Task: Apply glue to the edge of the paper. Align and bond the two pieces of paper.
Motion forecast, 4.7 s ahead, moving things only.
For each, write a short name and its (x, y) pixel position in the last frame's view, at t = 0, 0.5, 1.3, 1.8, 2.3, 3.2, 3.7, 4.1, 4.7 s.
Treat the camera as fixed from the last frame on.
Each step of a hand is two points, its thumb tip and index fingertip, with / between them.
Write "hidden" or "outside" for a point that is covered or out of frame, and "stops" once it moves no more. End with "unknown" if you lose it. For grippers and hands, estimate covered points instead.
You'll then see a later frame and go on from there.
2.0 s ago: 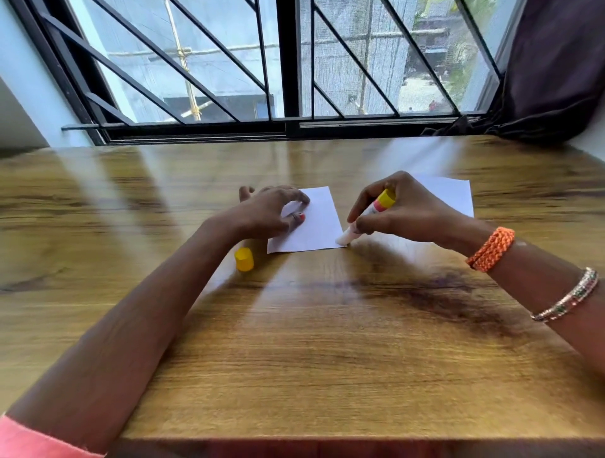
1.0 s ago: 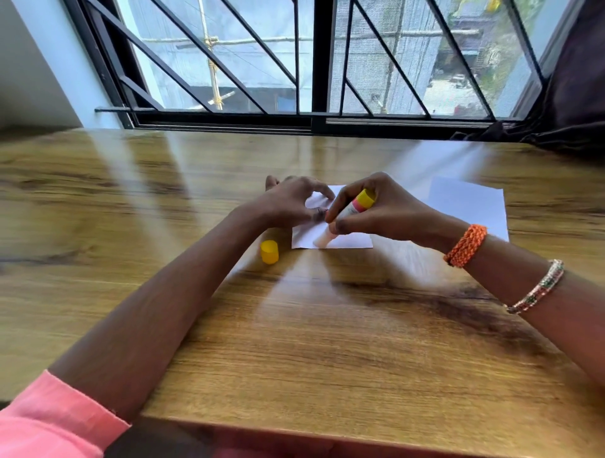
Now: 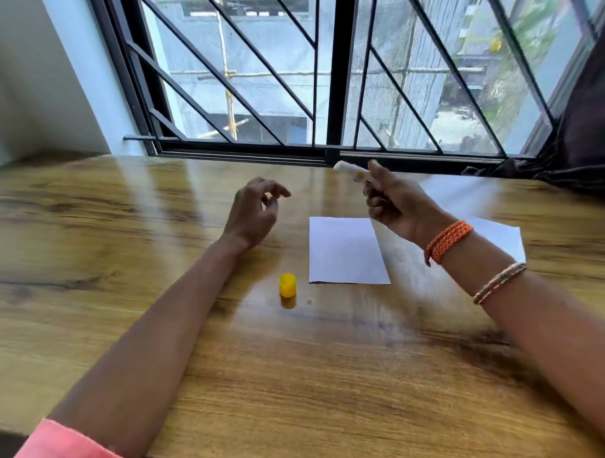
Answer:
white glue stick with yellow base: (360, 175) (278, 193) (283, 200) stops
white paper sheet: (346, 250) (346, 250) (346, 250) (346, 250) (346, 250) (341, 253) (348, 241) (381, 219) (374, 249)
white paper sheet: (497, 240) (497, 240) (497, 240) (497, 240) (497, 240) (483, 250) (514, 276) (516, 270) (491, 259)
left hand: (271, 200)/(290, 194) (232, 203)/(248, 197) (404, 237)/(424, 226) (413, 229)/(429, 224) (403, 222)/(419, 216) (364, 228)/(343, 218) (353, 205)/(359, 203) (346, 196)/(351, 191) (343, 244)/(335, 211)
right hand: (366, 164)/(359, 183) (274, 213)/(276, 198) (472, 200)/(467, 201) (496, 217)/(508, 221) (515, 218)/(512, 210) (451, 218)/(466, 212) (472, 237)/(475, 232) (506, 235)/(499, 223) (500, 233)/(504, 232)

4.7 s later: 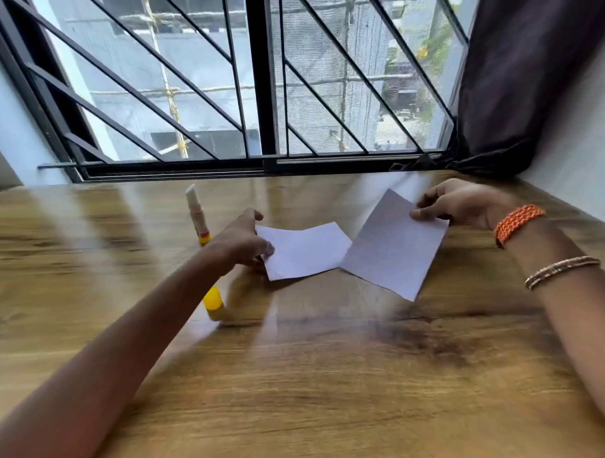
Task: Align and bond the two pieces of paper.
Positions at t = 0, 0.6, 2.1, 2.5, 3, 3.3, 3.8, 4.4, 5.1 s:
white paper sheet: (302, 250) (311, 261) (311, 261) (347, 266) (347, 266) (348, 266) (346, 267) (345, 266) (340, 265)
white paper sheet: (395, 245) (327, 221) (312, 245) stops
left hand: (272, 250)/(263, 218) (252, 235)/(251, 212) (255, 247)/(261, 230) (270, 276)/(273, 236) (269, 275)/(267, 222) (269, 275)/(261, 220) (252, 249)/(257, 221) (263, 243)/(250, 236) (262, 243)/(246, 233)
right hand: (411, 220)/(413, 218) (360, 221)/(360, 215) (342, 236)/(343, 228) (344, 238)/(344, 231) (348, 238)/(348, 229) stops

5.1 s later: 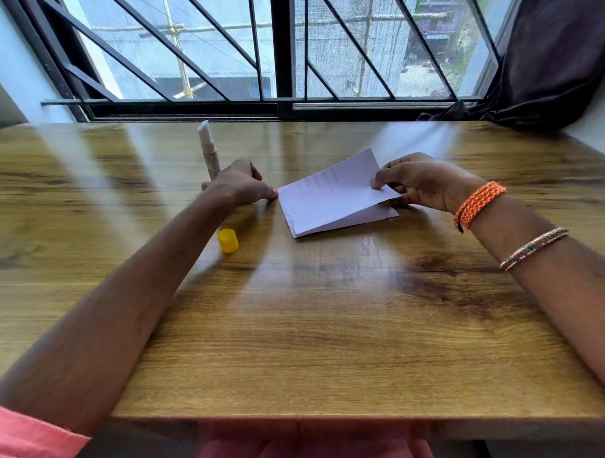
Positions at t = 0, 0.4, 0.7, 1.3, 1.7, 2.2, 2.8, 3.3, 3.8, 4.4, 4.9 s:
white paper sheet: (359, 217) (363, 216) (286, 225) (356, 212) (357, 212) (358, 212) (359, 212) hidden hidden hidden hidden
white paper sheet: (336, 194) (335, 195) (335, 196) (325, 194) (324, 195) (325, 196) (327, 197) (326, 199) (341, 189) (317, 202) (324, 202)
left hand: (279, 190)/(262, 179) (274, 189)/(262, 179) (267, 193)/(272, 184) (269, 189)/(265, 190) (265, 188)/(264, 189) (273, 183)/(270, 177) (309, 214)/(288, 190) (313, 215)/(290, 184) (303, 220)/(293, 185) (297, 208)/(286, 183) (298, 211)/(285, 186)
right hand: (373, 189)/(372, 182) (371, 191)/(369, 184) (371, 190)/(369, 183) (360, 185)/(360, 181) (358, 185)/(357, 182) (357, 188)/(355, 181) (357, 187)/(355, 184) (355, 184)/(371, 159) (286, 198)/(285, 177) (319, 194)/(337, 168) (352, 222)/(360, 183)

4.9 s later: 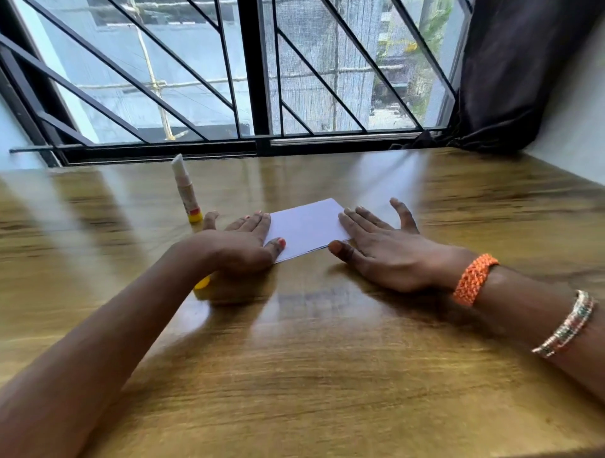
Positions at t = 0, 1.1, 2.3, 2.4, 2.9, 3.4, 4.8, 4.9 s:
white paper sheet: (306, 229) (306, 228) (297, 230) (296, 230) (297, 234) (272, 235) (305, 228) (306, 229)
left hand: (279, 239)/(266, 215) (287, 244)/(264, 220) (289, 245)/(268, 215) (289, 244)/(265, 214) (278, 254)/(250, 217) (275, 257)/(241, 214) (268, 214)/(247, 205) (271, 214)/(248, 205)
right hand: (336, 245)/(341, 207) (347, 246)/(321, 230) (307, 217)/(321, 198) (307, 216)/(320, 196) (336, 243)/(343, 218) (261, 222)/(283, 203) (315, 194)/(321, 193) (313, 195)/(324, 194)

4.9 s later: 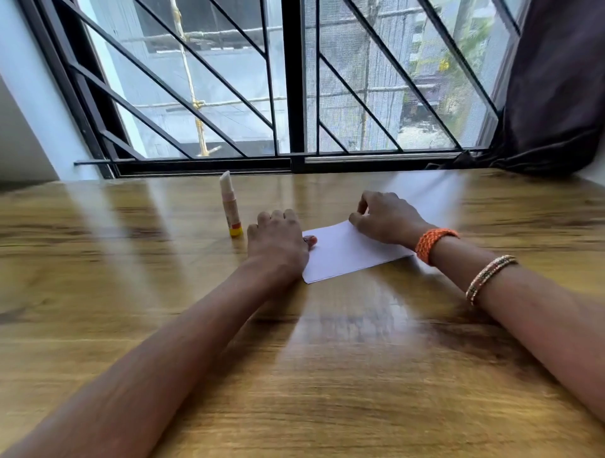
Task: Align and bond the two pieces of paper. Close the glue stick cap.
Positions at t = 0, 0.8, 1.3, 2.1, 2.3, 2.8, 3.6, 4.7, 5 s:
white glue stick with yellow base: (231, 204) (231, 204) (231, 204) (231, 204) (230, 201) (327, 180) (324, 170) (335, 186) (327, 190)
white paper sheet: (348, 249) (378, 211) (464, 227) (472, 348) stops
left hand: (309, 232)/(287, 221) (319, 185)/(324, 194) (366, 188)/(379, 199) (231, 214)/(201, 190) (247, 204)/(240, 203) (331, 166)/(350, 177) (339, 177)/(350, 170) (350, 178)/(357, 199) (345, 188)/(345, 195)
right hand: (351, 214)/(361, 213) (409, 159)/(407, 156) (473, 181)/(485, 196) (298, 201)/(294, 201) (283, 208)/(279, 210) (348, 207)/(363, 195) (347, 184)/(368, 191) (356, 209)/(363, 197) (343, 211)/(358, 200)

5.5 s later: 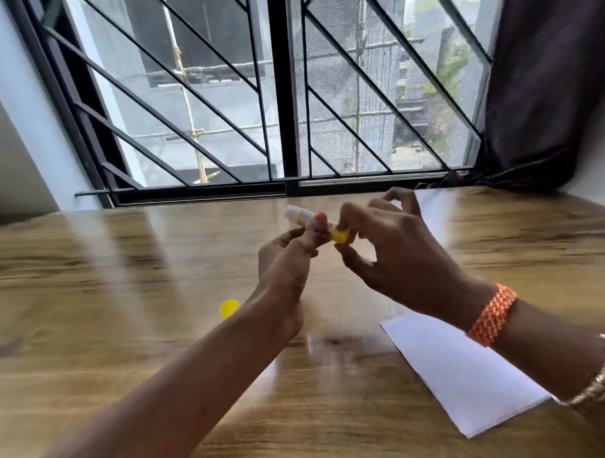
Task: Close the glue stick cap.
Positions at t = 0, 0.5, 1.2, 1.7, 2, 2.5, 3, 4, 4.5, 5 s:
white glue stick with yellow base: (318, 225) (320, 225) (328, 210) (324, 233) (319, 221) (314, 228) (321, 223) (322, 220) (323, 217) (327, 212)
left hand: (326, 212)/(340, 228) (326, 209)/(338, 236) (322, 211)/(340, 218) (333, 220)/(338, 244) (327, 214)/(336, 219) (320, 220)/(332, 225) (328, 207)/(339, 230) (322, 217)/(330, 221) (326, 213)/(339, 208) (324, 214)/(337, 218)
right hand: (339, 241)/(338, 224) (334, 237)/(333, 226) (338, 220)/(362, 219) (342, 245)/(331, 233) (333, 222)/(359, 224) (327, 245)/(338, 226) (349, 232)/(345, 232) (336, 225)/(353, 226) (341, 216)/(362, 220) (341, 215)/(360, 218)

